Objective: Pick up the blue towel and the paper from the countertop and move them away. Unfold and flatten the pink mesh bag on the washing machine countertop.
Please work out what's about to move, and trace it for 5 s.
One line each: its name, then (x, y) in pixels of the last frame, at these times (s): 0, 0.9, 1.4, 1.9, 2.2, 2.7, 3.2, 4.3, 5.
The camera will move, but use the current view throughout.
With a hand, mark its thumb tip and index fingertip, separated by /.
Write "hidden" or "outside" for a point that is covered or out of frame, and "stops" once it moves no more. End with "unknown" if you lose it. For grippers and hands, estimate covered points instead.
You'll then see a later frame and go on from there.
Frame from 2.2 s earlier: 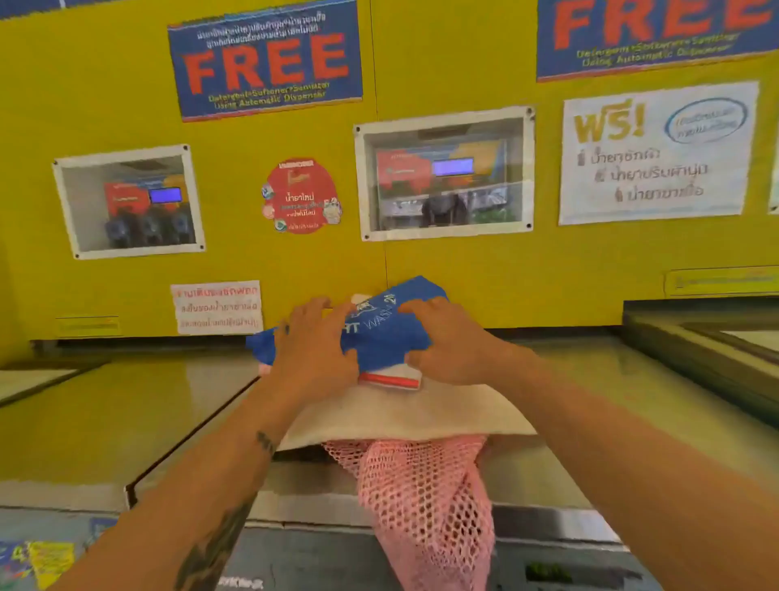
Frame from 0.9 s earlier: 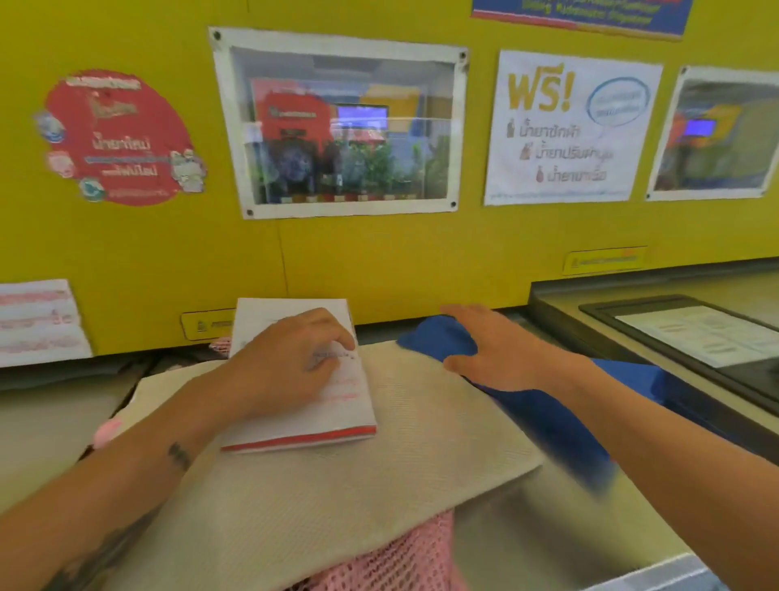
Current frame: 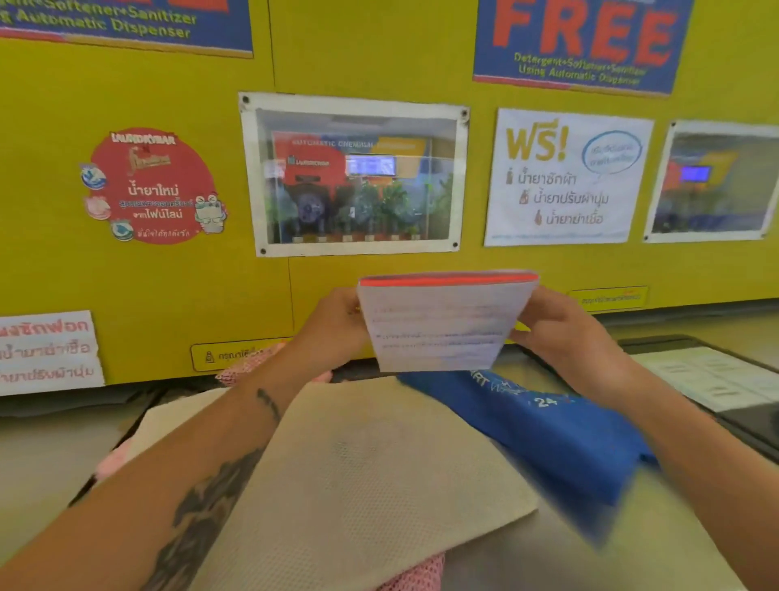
white paper sign with red edge: (444, 323) (518, 324) (519, 315) (519, 315) (519, 315) (519, 315) (519, 315) (519, 315) hidden
white towel: (359, 475) (359, 475) (359, 475) (296, 492) (289, 457) (512, 433) (552, 445) (437, 400) hidden
pink mesh bag: (112, 461) (112, 461) (112, 461) (112, 461) (112, 461) (112, 461) (112, 461) (127, 441) (6, 374)
left hand: (397, 314)/(410, 308) (418, 380)/(429, 365) (356, 440)/(359, 395) (289, 428)/(293, 426) (313, 339)/(323, 334) (404, 388)/(414, 363) (409, 423)/(426, 403) (34, 371)/(92, 336) outside
right hand: (514, 340)/(474, 299) (541, 326)/(550, 317) (471, 356)/(460, 321) (375, 443)/(367, 438) (334, 413)/(348, 337) (557, 401)/(534, 369) (491, 443)/(469, 409) (152, 403)/(152, 381) (145, 266)/(131, 273)

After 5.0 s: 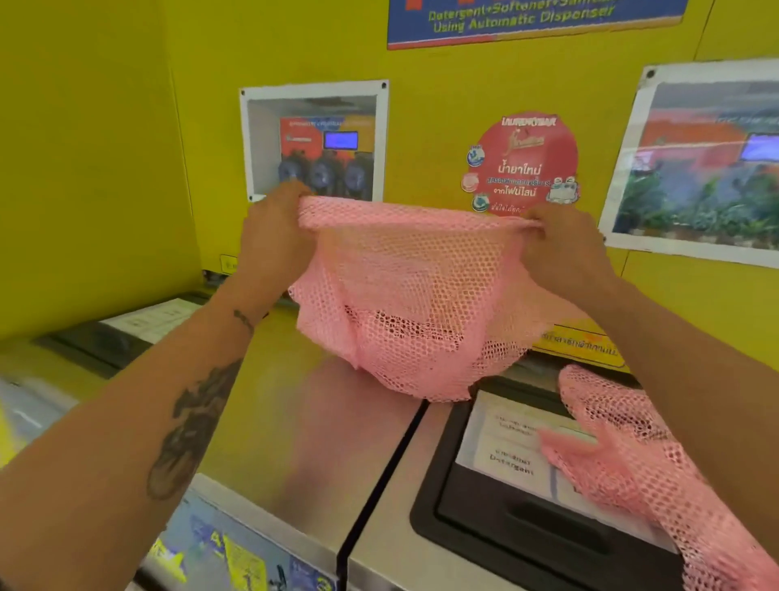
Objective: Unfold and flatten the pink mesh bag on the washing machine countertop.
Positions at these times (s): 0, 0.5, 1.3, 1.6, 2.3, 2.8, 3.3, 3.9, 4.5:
pink mesh bag: (414, 299) (417, 449) (357, 424) (375, 440) (359, 449) (357, 430) (340, 417) (328, 440) (330, 429)
left hand: (303, 230)/(310, 209) (314, 330)/(328, 319) (335, 332)/(334, 321) (380, 427)/(379, 389) (305, 331)/(321, 318) (338, 332)/(333, 330) (279, 291)/(276, 260) (322, 366)/(305, 345) (374, 353)/(387, 344)
right hand: (532, 236)/(519, 240) (461, 348)/(446, 337) (452, 398)/(466, 375) (463, 432)/(451, 380) (399, 387)/(421, 371) (398, 333)/(392, 332) (409, 325)/(396, 313) (372, 395)/(382, 358) (466, 390)/(463, 348)

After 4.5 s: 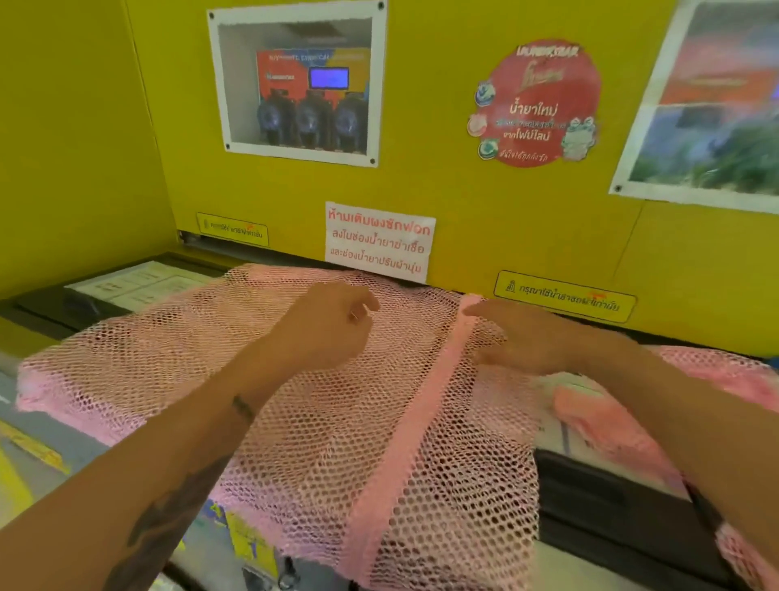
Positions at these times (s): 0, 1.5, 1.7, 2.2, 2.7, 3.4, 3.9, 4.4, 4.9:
pink mesh bag: (682, 402) (638, 475) (659, 483) (529, 345) (488, 368) (453, 354) (442, 347) (432, 413) (400, 417)
left hand: (379, 312)/(391, 303) (606, 437)/(577, 377) (607, 386)/(646, 361) (415, 208)/(441, 218) (428, 399)/(429, 376) (328, 306)/(350, 288) (374, 325)/(380, 327) (296, 305)/(313, 311) (277, 296)/(276, 276)
right hand: (475, 349)/(469, 306) (691, 370)/(701, 377) (694, 374)/(721, 382) (649, 275)/(652, 269) (548, 355)/(547, 338) (561, 316)/(550, 308) (496, 438)/(501, 429) (422, 397)/(402, 396) (463, 317)/(444, 302)

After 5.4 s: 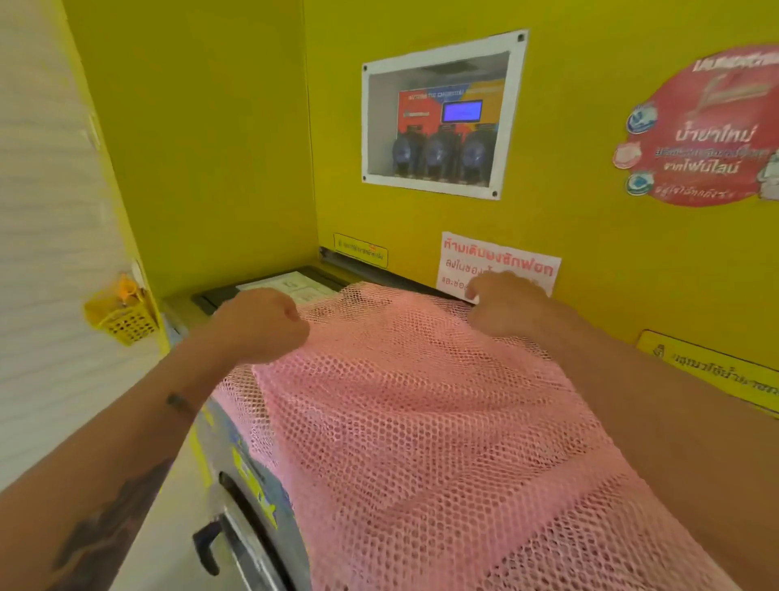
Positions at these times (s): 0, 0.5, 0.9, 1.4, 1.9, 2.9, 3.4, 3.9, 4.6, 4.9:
pink mesh bag: (438, 451) (414, 426) (410, 422) (394, 390) (382, 385) (430, 437) (417, 395) (444, 436) (455, 442) (466, 443)
left hand: (299, 321)/(289, 334) (332, 323)/(337, 312) (358, 333)/(356, 304) (289, 326)/(287, 332) (277, 312)/(278, 318) (327, 325)/(342, 305) (571, 488)/(558, 471) outside/(588, 530) outside/(569, 571) outside/(595, 560)
right hand: (470, 314)/(470, 300) (397, 321)/(397, 312) (363, 331)/(366, 322) (388, 271)/(379, 270) (399, 261)/(395, 253) (447, 326)/(439, 313) (664, 423)/(624, 392) (677, 408)/(672, 394) (680, 439)/(626, 424) (705, 399)/(720, 411)

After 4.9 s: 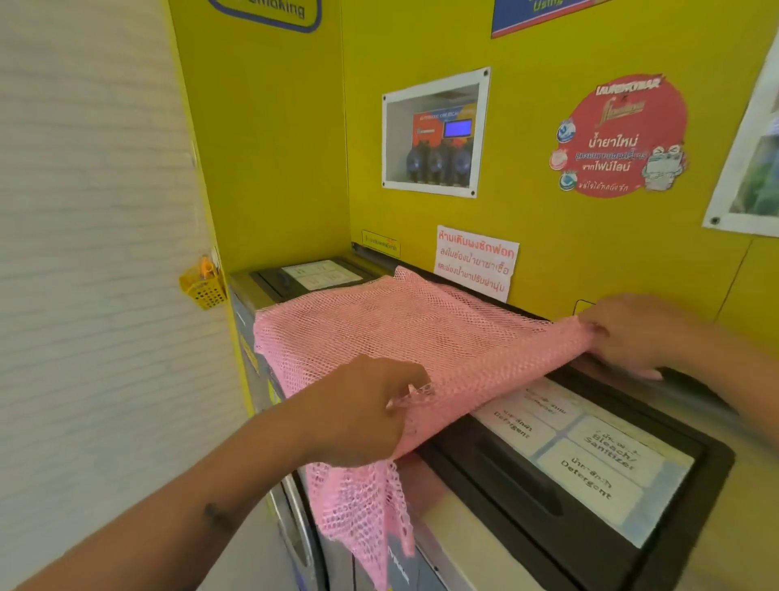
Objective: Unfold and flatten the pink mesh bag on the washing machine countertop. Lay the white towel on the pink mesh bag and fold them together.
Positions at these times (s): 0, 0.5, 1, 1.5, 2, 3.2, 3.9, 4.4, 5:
white towel: hidden hidden hidden hidden hidden outside outside outside (460, 372)
pink mesh bag: (389, 341) (388, 354) (341, 330) (346, 340) (282, 377) stops
left hand: (402, 407)/(435, 390) (304, 327)/(317, 328) (278, 288)/(296, 279) (332, 308)/(341, 297) (363, 287)/(374, 280) outside (646, 432)/(673, 409) (639, 404)/(696, 383) (358, 291)/(382, 285)
right hand: (594, 342)/(601, 349) (497, 269)/(492, 271) (418, 254)/(418, 254) (382, 297)/(388, 294) (446, 305)/(447, 293) outside outside outside (529, 262)/(511, 249)

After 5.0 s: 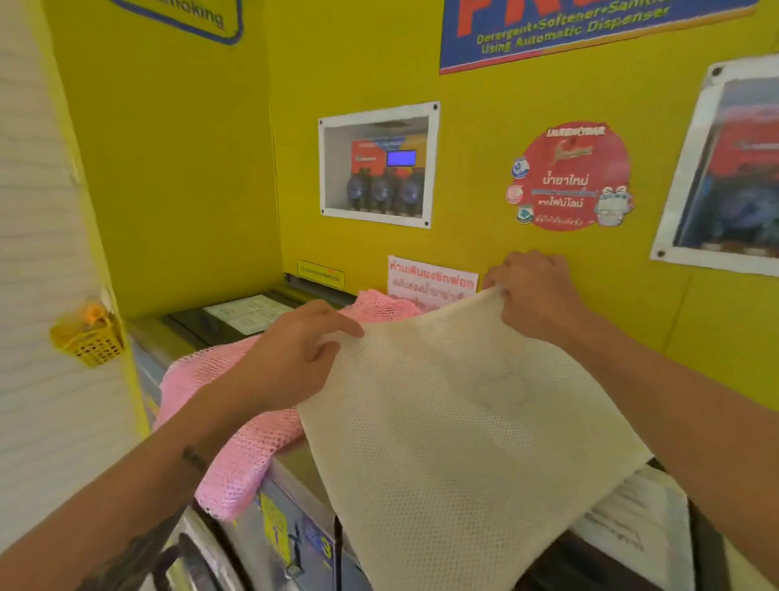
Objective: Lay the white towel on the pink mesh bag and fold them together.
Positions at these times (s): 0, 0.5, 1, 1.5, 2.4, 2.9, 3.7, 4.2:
white towel: (463, 426) (331, 369) (294, 382) (262, 358) (304, 375) (367, 404) (489, 343) hidden
pink mesh bag: (243, 439) (243, 439) (243, 439) (243, 439) (309, 463) (359, 486) (387, 426) (366, 422)
left hand: (331, 342)/(361, 333) (223, 317)/(244, 307) (201, 343)/(221, 335) (143, 451)/(191, 374) (231, 476)/(257, 424) outside/(328, 455) (322, 383)/(335, 380) (316, 348)/(324, 309)
right hand: (505, 296)/(484, 283) (380, 269)/(371, 259) (344, 355)/(346, 339) (217, 433)/(236, 417) (354, 449)/(323, 435) (412, 478)/(378, 439) (472, 367)/(439, 348) (380, 325)/(364, 310)

